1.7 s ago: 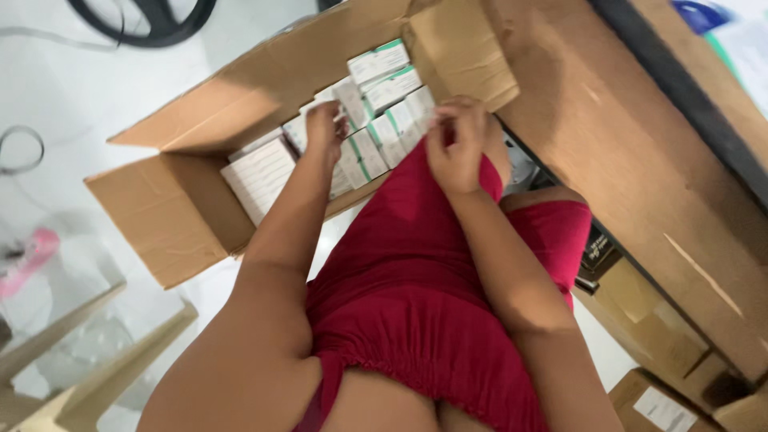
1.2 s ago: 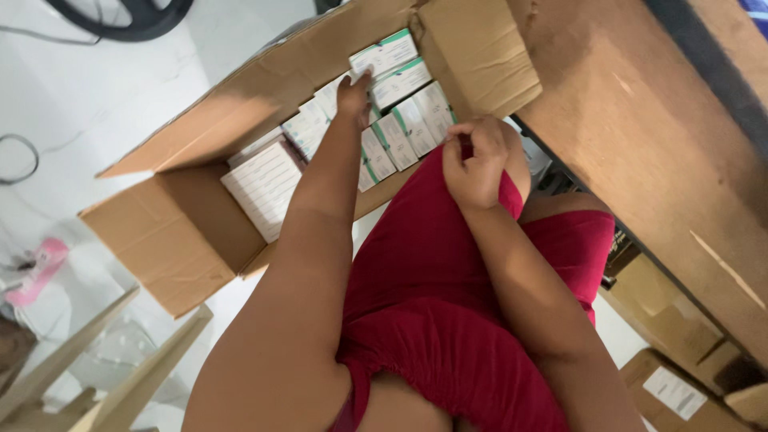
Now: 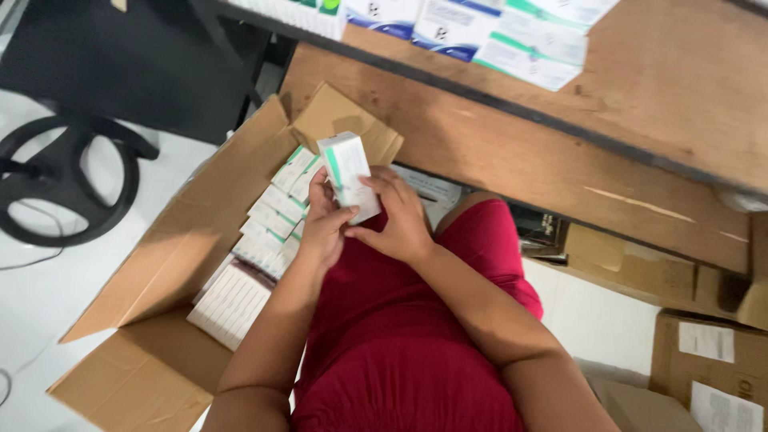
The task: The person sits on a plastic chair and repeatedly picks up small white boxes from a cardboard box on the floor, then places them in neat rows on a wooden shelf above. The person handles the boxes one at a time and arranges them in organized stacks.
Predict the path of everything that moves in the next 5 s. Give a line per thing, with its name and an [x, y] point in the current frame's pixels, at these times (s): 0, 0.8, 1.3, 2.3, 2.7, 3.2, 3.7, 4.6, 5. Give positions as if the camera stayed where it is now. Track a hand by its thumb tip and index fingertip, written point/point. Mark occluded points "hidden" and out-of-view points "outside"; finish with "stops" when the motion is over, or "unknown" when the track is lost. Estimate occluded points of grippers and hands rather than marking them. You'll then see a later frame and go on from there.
small white medicine box with green stripe: [349, 176] [572, 13] [572, 18] hidden hidden hidden [557, 25] stops
small white medicine box with green stripe: [320, 212] [320, 212] [320, 212] [320, 212] [320, 212] [324, 213] [292, 181] [652, 160] [749, 68]
left hand: [358, 212]/[331, 164] [377, 207]/[372, 185] [367, 206]/[363, 186] [321, 220]/[313, 217] [343, 217]/[329, 224] [336, 215]/[324, 228] [288, 189]/[267, 173] [414, 200]/[413, 178] [418, 191]/[416, 176]
right hand: [354, 226]/[367, 178] [579, 61]/[634, 9] [582, 58]/[620, 11] [346, 187]/[341, 184] [338, 187]/[333, 185] [340, 187]/[335, 185] [332, 233]/[338, 174] [596, 178]/[569, 152] [677, 101]/[727, 79]

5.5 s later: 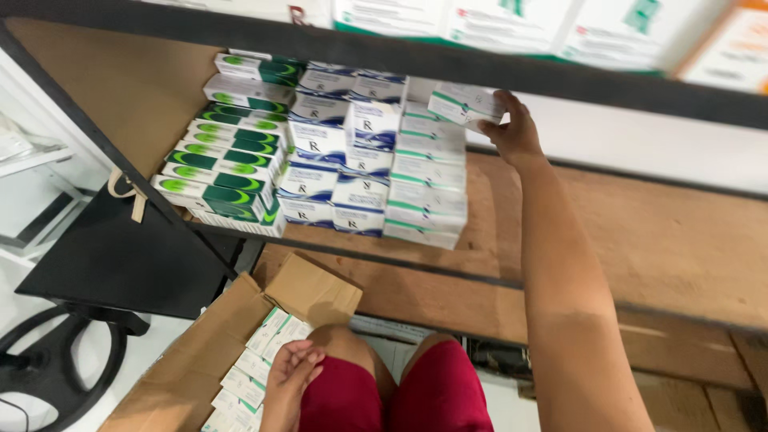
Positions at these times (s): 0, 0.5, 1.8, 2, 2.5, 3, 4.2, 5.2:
small white medicine box with green stripe: [466, 104] [442, 95] hidden hidden hidden hidden hidden [425, 92]
small white medicine box with green stripe: [225, 353] [225, 353] [225, 353] [226, 342] [165, 376] outside outside [408, 114]
left hand: [309, 358]/[308, 345] [283, 357]/[280, 347] [291, 371]/[268, 359] [286, 365]/[274, 340] [248, 389]/[236, 382] [281, 395]/[249, 371] [308, 388]/[273, 346] [265, 384]/[253, 373]
right hand: [482, 126]/[498, 95] [462, 103]/[494, 68] [273, 346]/[278, 331] [273, 345]/[278, 332] [265, 340]/[266, 340] [269, 376]/[287, 333] [326, 417]/[333, 369] [438, 136]/[457, 98]

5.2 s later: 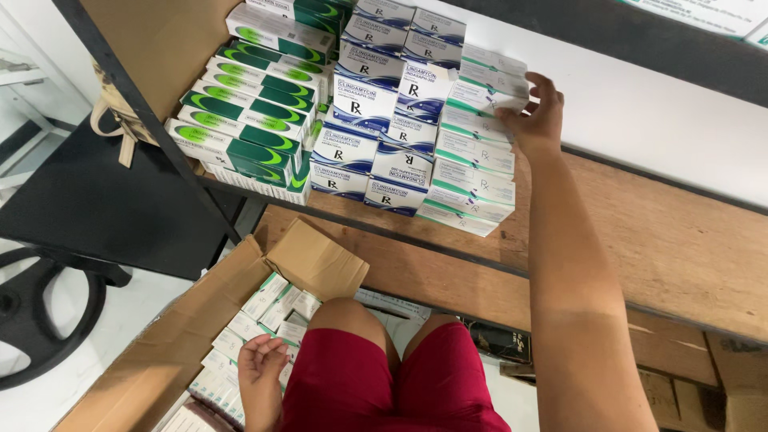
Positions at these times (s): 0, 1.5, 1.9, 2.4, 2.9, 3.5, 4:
small white medicine box with green stripe: hidden [253, 354] [258, 353] [221, 372] [187, 367] [197, 348] [221, 344]
small white medicine box with green stripe: hidden [205, 413] [205, 413] [205, 413] [205, 413] [273, 386] [241, 397]
left hand: [279, 350]/[266, 338] [274, 377]/[261, 376] [293, 359]/[294, 323] [278, 367]/[260, 347] [229, 349]/[220, 345] [301, 373]/[290, 387] [269, 383]/[269, 385]
right hand: [497, 116]/[527, 78] [294, 312]/[294, 302] [298, 313]/[299, 307] [287, 330]/[283, 317] [280, 342]/[281, 310] [281, 333]/[283, 302] [283, 336]/[290, 302]

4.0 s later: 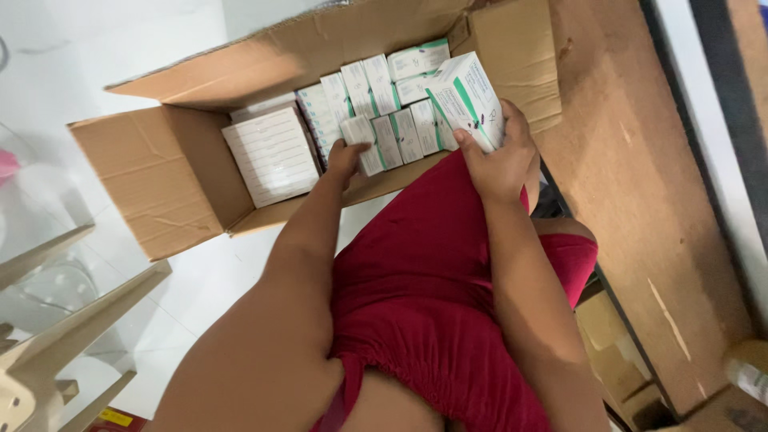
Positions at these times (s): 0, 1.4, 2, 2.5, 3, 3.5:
small white medicine box with green stripe: [466, 102] outside outside outside stops
small white medicine box with green stripe: [362, 145] outside outside [766, 338] [655, 336] outside
left hand: [367, 144]/[359, 143] [576, 170]/[593, 218] [575, 183]/[596, 226] [570, 176]/[579, 218] [541, 205]/[543, 248] [552, 192]/[575, 227]
right hand: [458, 129]/[498, 101] outside outside [715, 225]/[748, 192] [570, 243]/[577, 212] outside

